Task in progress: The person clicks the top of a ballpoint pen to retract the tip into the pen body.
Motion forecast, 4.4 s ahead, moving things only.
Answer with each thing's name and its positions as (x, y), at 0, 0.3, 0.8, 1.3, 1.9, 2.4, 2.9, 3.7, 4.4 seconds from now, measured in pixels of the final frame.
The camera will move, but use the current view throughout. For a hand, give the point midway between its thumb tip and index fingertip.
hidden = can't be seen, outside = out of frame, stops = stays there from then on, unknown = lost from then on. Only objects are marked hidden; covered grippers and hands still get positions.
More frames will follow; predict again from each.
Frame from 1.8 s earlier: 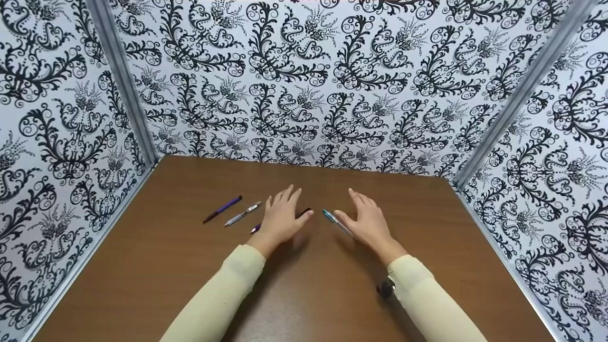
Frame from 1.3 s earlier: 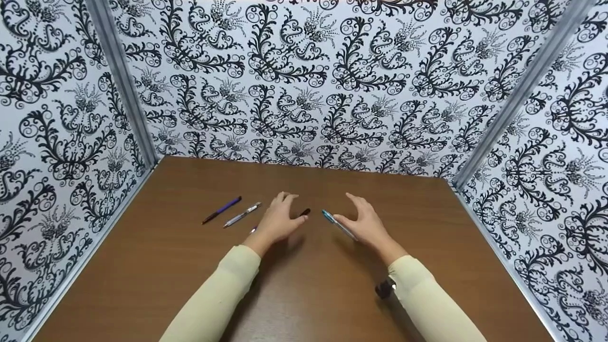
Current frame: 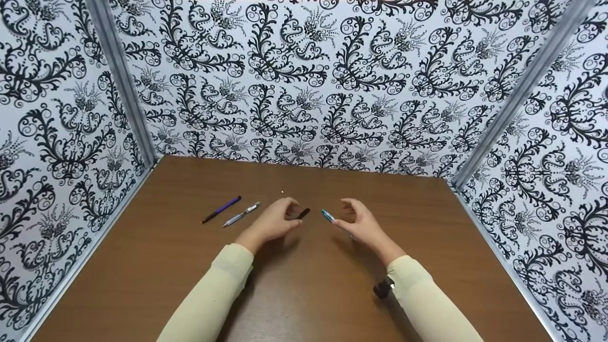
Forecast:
left hand: (302, 216) (293, 216) (280, 215) (267, 212) (257, 210) (247, 211) (236, 209) (222, 211) (217, 213)
right hand: (338, 214) (332, 214) (322, 210) (307, 206) (296, 203) (285, 201) (280, 198) (268, 196) (251, 196)

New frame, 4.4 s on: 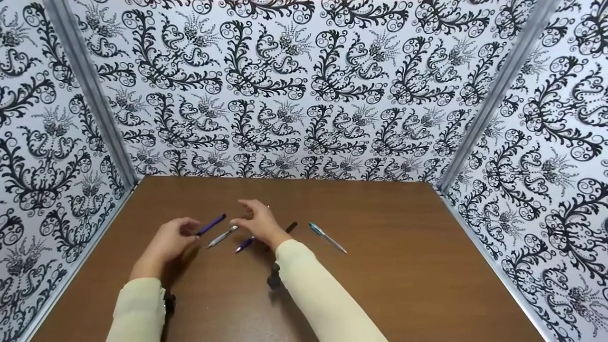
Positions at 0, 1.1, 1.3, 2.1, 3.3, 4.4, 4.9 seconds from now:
purple pen with black ends: (208, 227) (208, 227) (207, 227) (208, 227) (217, 222) (240, 225) (253, 226)
left hand: (201, 234) (202, 239) (202, 239) (199, 237) (213, 233) (237, 236) (248, 238)
right hand: (236, 213) (234, 214) (234, 215) (235, 216) (243, 210) (266, 211) (275, 214)

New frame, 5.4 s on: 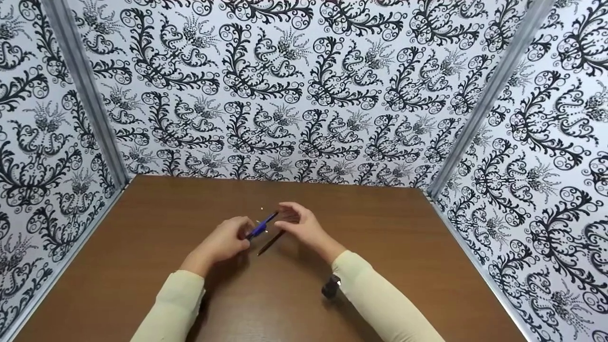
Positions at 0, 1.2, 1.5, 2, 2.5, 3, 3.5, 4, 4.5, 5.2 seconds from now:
purple pen with black ends: (261, 226) (280, 219) (283, 218) (287, 219) stops
left hand: (253, 239) (276, 235) (281, 236) (286, 235) stops
right hand: (279, 216) (286, 207) (288, 206) (290, 204) stops

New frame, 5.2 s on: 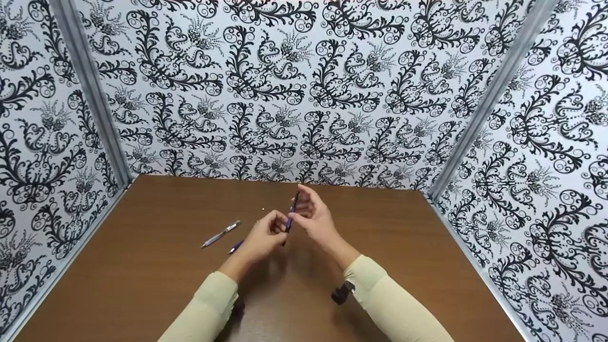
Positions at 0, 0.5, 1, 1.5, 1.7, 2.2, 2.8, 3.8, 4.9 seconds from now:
purple pen with black ends: (291, 218) (284, 216) (270, 215) (255, 215) (251, 215) (243, 218) (226, 218) (211, 222) (205, 223)
left hand: (288, 232) (280, 231) (266, 230) (249, 228) (243, 228) (234, 229) (217, 230) (204, 232) (197, 233)
right hand: (295, 203) (293, 209) (284, 215) (274, 216) (270, 217) (263, 217) (255, 218) (240, 221) (231, 221)

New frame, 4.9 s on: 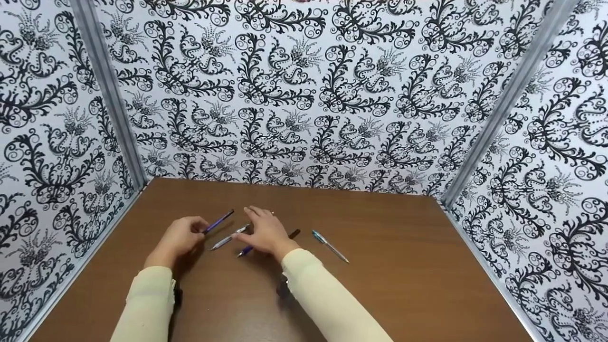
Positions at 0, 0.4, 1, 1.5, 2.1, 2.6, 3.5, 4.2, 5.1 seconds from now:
left hand: (207, 235) (205, 236) (204, 236) (203, 238) (204, 239) (211, 234) (228, 241) stops
right hand: (241, 224) (239, 224) (240, 225) (241, 225) (241, 226) (248, 226) stops

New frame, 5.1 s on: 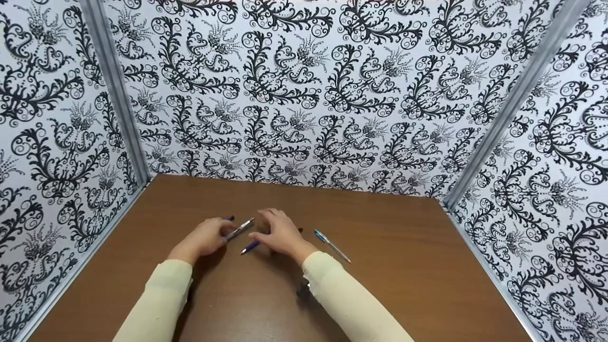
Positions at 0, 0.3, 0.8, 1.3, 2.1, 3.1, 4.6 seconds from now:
silver-grey click pen: (237, 231) (240, 231) (249, 226) (267, 226) (290, 226) (304, 224) (306, 225)
left hand: (233, 238) (237, 237) (245, 233) (263, 235) (289, 237) (302, 238) (306, 238)
right hand: (255, 225) (260, 220) (270, 213) (283, 210) (302, 207) (305, 205) (308, 208)

